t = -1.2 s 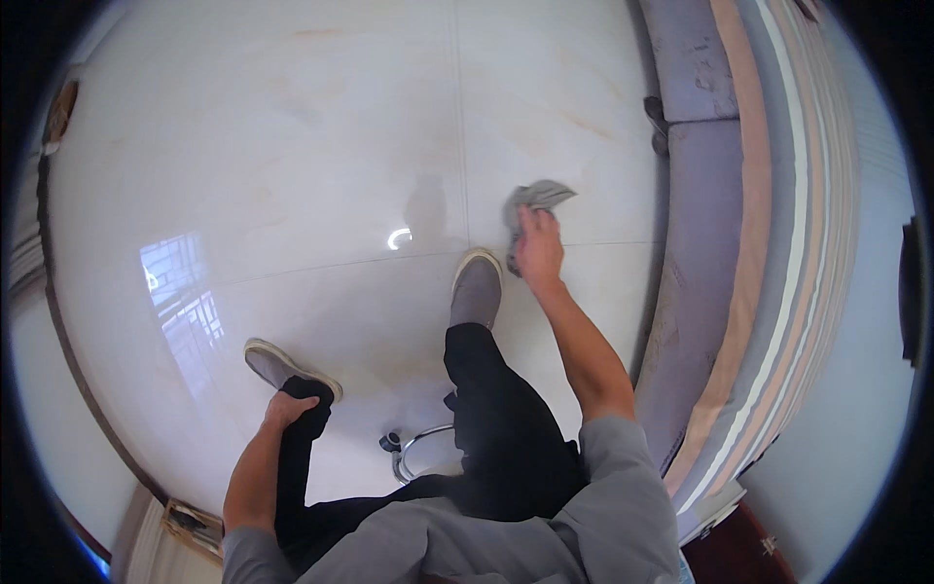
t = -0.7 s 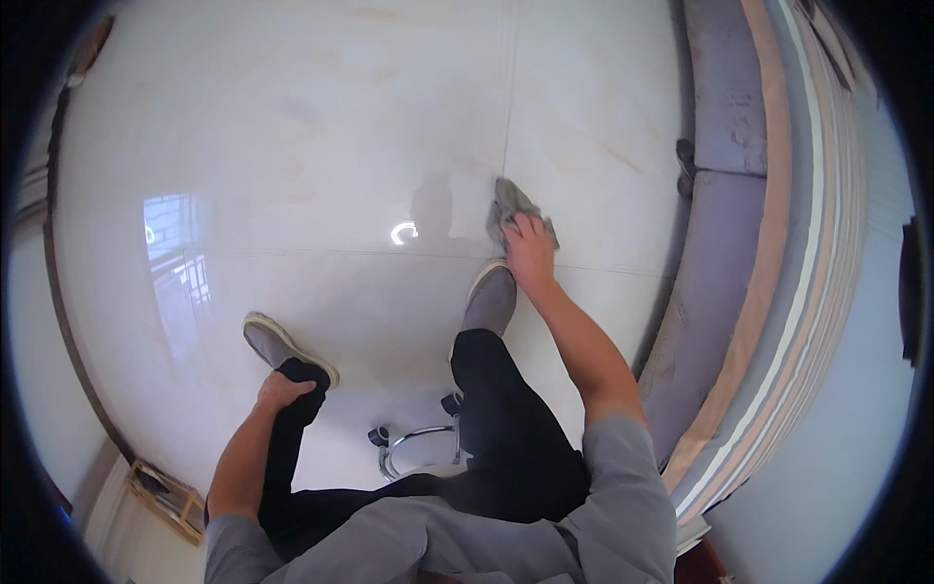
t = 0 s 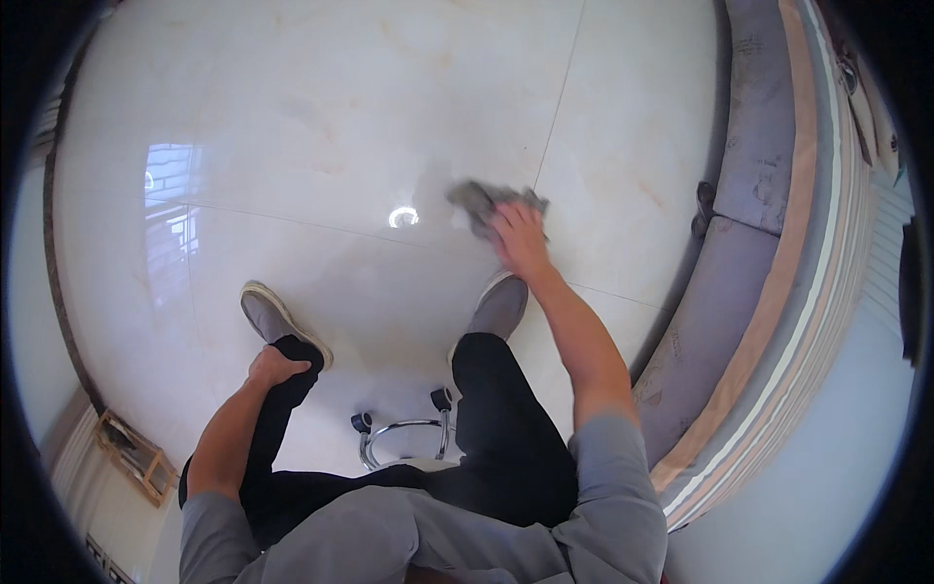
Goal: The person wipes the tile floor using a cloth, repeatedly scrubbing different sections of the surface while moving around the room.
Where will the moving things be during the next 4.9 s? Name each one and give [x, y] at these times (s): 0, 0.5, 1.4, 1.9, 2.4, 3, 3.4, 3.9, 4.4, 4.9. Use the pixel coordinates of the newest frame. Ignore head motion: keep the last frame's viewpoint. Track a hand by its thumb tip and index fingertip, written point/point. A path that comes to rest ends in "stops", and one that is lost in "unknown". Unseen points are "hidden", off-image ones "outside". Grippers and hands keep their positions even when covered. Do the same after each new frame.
grey cleaning cloth: [490, 206] [490, 115] [563, 200] [633, 210] [613, 333] [632, 232] [633, 228] [643, 218] [604, 345] [611, 216]
right hand: [503, 233]/[498, 215] [484, 152]/[485, 132] [557, 234]/[574, 207] [620, 227]/[636, 222] [615, 340]/[631, 333] [615, 250]/[627, 221] [619, 248]/[632, 219] [617, 237]/[629, 208] [613, 338]/[620, 339] [597, 249]/[612, 219]

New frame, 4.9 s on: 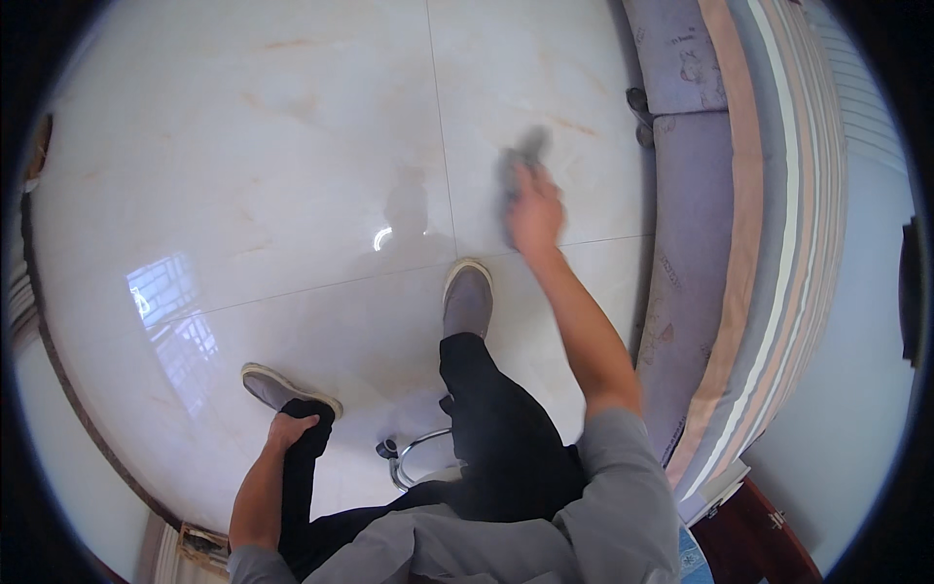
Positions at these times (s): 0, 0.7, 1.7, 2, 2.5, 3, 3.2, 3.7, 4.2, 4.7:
grey cleaning cloth: [522, 164] [599, 362] [577, 483] [618, 487] [612, 490] [609, 498] [617, 490] [612, 488] [653, 494] [660, 521]
left hand: [317, 419]/[302, 410] [308, 392]/[292, 386] [274, 480]/[286, 459] [251, 465]/[269, 458] [244, 448]/[262, 439] [229, 443]/[248, 437] [226, 447]/[246, 439] [231, 435]/[250, 430] [228, 442]/[247, 439] [219, 439]/[239, 435]
right hand: [524, 201]/[524, 166] [595, 366]/[608, 353] [595, 482]/[596, 478] [608, 494]/[612, 490] [604, 499]/[609, 497] [609, 502]/[611, 499] [614, 501]/[617, 500] [636, 501]/[635, 496] [645, 511]/[650, 504] [681, 537]/[682, 533]

